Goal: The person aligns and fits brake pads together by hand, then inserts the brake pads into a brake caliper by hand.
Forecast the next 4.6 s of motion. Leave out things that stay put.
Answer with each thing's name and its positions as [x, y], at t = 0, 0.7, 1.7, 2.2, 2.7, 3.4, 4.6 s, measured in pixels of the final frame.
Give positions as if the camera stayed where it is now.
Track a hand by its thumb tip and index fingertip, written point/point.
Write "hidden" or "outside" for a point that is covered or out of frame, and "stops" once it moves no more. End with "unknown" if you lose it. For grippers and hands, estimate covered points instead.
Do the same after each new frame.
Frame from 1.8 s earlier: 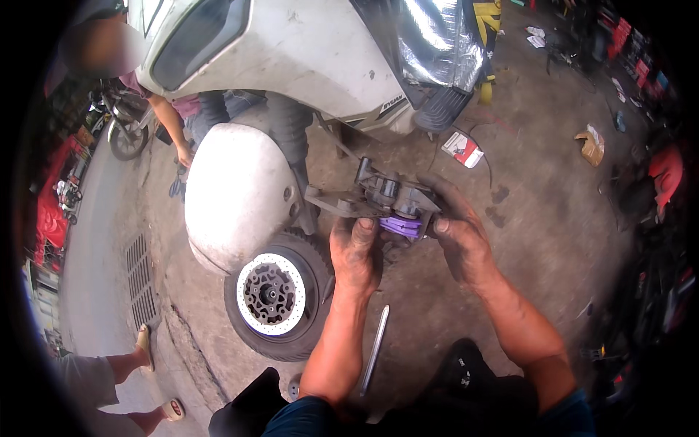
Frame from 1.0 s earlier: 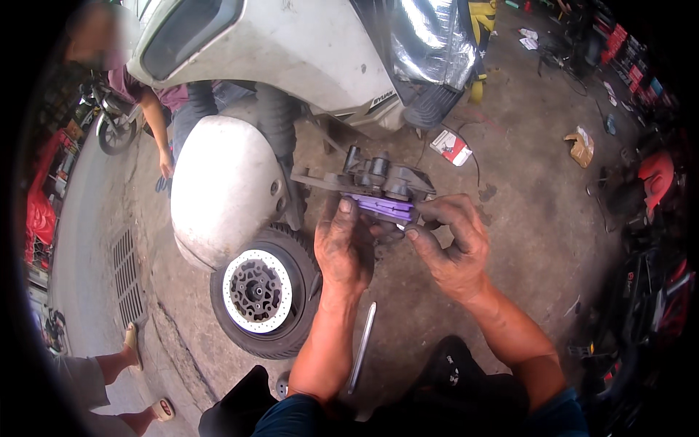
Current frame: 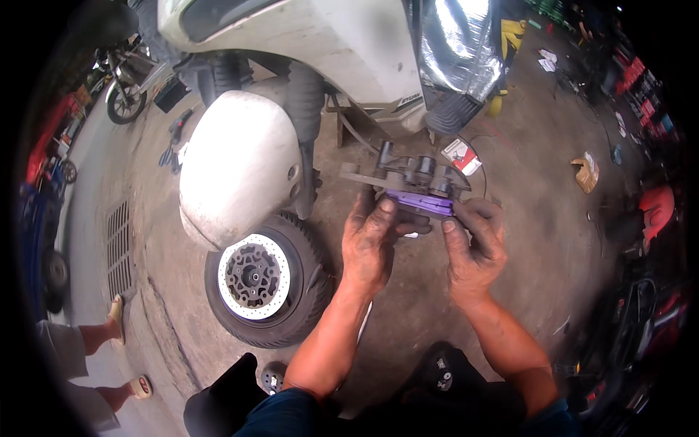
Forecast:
grey metal brake caliper: [413, 179] [440, 168] [442, 185] [395, 211] [388, 215] [369, 189] [369, 189]
purple brake pad: [418, 208] [453, 193] [451, 214] [402, 238] [398, 245] [380, 275] [404, 263]
purple brake pad: [419, 199] [454, 183] [453, 205] hidden hidden hidden [419, 257]
left hand: [392, 199]/[390, 173] [439, 195]/[418, 163] [439, 205]/[414, 174] [419, 244]/[391, 217] [415, 246]/[385, 218] [399, 288]/[366, 255] [414, 282]/[395, 249]
right hand: [442, 224]/[454, 204] [486, 202]/[486, 190] [504, 187]/[489, 173] [419, 188]/[404, 188] [400, 186]/[390, 184] [393, 230]/[400, 211] [427, 260]/[411, 252]

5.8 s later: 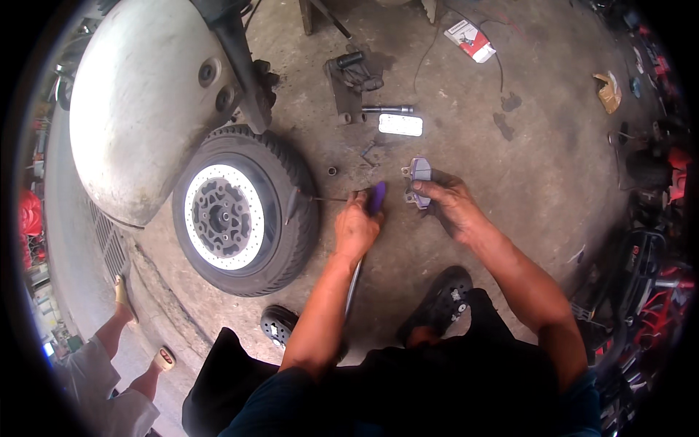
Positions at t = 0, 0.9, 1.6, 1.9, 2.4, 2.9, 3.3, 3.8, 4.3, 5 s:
purple brake pad: [377, 198] hidden hidden hidden hidden hidden hidden [378, 187] [384, 182] [408, 172]
purple brake pad: [419, 184] [410, 187] [405, 187] [404, 189] [401, 187] [404, 192] [415, 204] [425, 202] [434, 192] [425, 183]
left hand: [376, 209]/[368, 186] [391, 182]/[390, 177] [375, 183]/[378, 180] [381, 184]/[384, 181] [380, 182]/[379, 178] [384, 182]/[383, 170] [398, 193]/[398, 179] [369, 186]/[368, 176] [375, 196]/[374, 179] [407, 184]/[407, 173]
right hand: [417, 183]/[410, 175] [408, 186]/[402, 184] [410, 185]/[402, 182] [410, 185]/[403, 185] [408, 183]/[400, 184] [414, 186]/[399, 187] [425, 199]/[403, 187] [432, 201]/[419, 184] [441, 192]/[430, 173] [422, 191]/[425, 168]

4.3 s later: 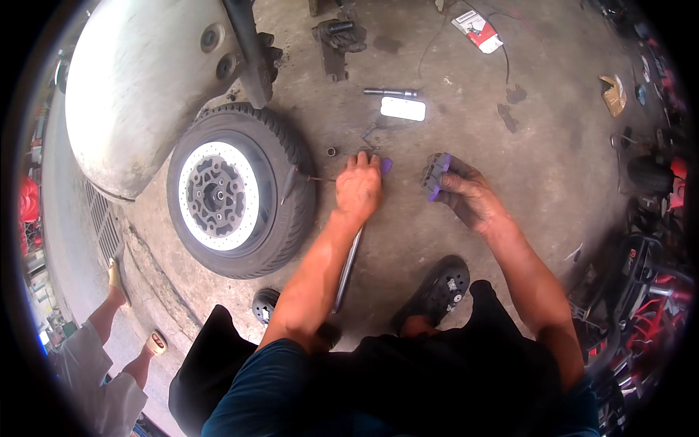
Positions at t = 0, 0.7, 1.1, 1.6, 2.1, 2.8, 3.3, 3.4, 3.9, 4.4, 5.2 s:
grey metal brake caliper: [339, 42] [339, 42] [339, 42] [339, 42] [339, 42] [339, 42] [339, 42] [339, 42] [339, 42] [315, 39] [419, 50]
purple brake pad: [384, 166] [410, 155] [414, 155] [420, 163] [408, 161] [427, 182] [381, 144] [377, 142] [366, 154] [336, 180] [218, 72]
purple brake pad: [436, 177] [427, 167] [427, 167] [431, 162] [418, 158] [428, 171] hidden hidden hidden hidden [242, 35]
left hand: [374, 179]/[374, 162] [409, 167]/[409, 157] [410, 172]/[412, 157] [418, 185]/[419, 159] [413, 177]/[407, 153] [423, 197]/[421, 167] [377, 147]/[382, 125] [369, 145]/[376, 126] [363, 155]/[364, 138] [332, 182]/[330, 162] [190, 116]/[220, 21]
right hand: [443, 177]/[432, 158] [424, 175]/[428, 153] [424, 175]/[427, 152] [425, 176]/[428, 154] [425, 171]/[425, 147] [434, 186]/[443, 171] [433, 176]/[435, 143] [426, 177]/[430, 140] [415, 90]/[423, 64] [320, 20]/[333, 11] [585, 108]/[398, 21]

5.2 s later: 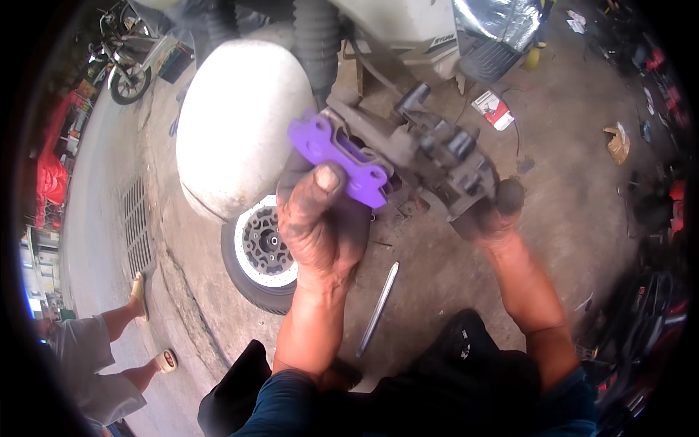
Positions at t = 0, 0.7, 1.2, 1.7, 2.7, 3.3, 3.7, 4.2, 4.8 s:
grey metal brake caliper: [435, 155] [535, 103] [508, 119] [500, 131] [473, 139] [477, 133] [490, 132] [494, 115] [484, 117]
purple brake pad: [336, 164] [422, 195] [446, 194] [433, 200] [435, 192] [439, 182] [451, 186] [473, 161] hidden
purple brake pad: [349, 147] [425, 172] [448, 176] [436, 183] [438, 176] [442, 169] [454, 172] [475, 152] [487, 149]
left hand: [325, 184]/[333, 131] [398, 187]/[409, 150] [404, 194]/[434, 161] [405, 197]/[423, 170] [405, 190]/[420, 168] [410, 180]/[424, 161] [418, 183]/[438, 165] [434, 163]/[462, 136] [451, 148]/[485, 129]
right hand: [525, 179]/[425, 130] [538, 114]/[467, 82] [514, 125]/[457, 107] [502, 137]/[444, 117] [488, 139]/[429, 125] [497, 133]/[433, 120] [502, 145]/[441, 123] [508, 134]/[448, 115] [505, 119]/[466, 112]

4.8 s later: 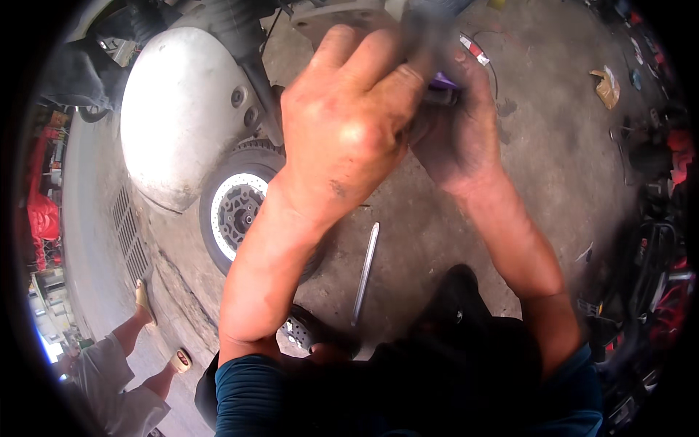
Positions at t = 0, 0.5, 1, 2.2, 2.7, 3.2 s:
grey metal brake caliper: [402, 27] [401, 47] [373, 79] [373, 75] stops
purple brake pad: hidden hidden [394, 130] [392, 125] [390, 116] [390, 118]
purple brake pad: [440, 81] [428, 80] [396, 113] [395, 108] [393, 100] [392, 102]
left hand: [396, 86]/[432, 56] [387, 107]/[416, 73] [357, 140]/[372, 105] [361, 124]/[374, 97] [351, 122]/[373, 88] [351, 123]/[372, 90]
right hand: [459, 44]/[411, 43] [442, 82]/[392, 66] [384, 148]/[373, 80] [429, 115]/[378, 71] [426, 106]/[379, 64] [427, 110]/[381, 69]

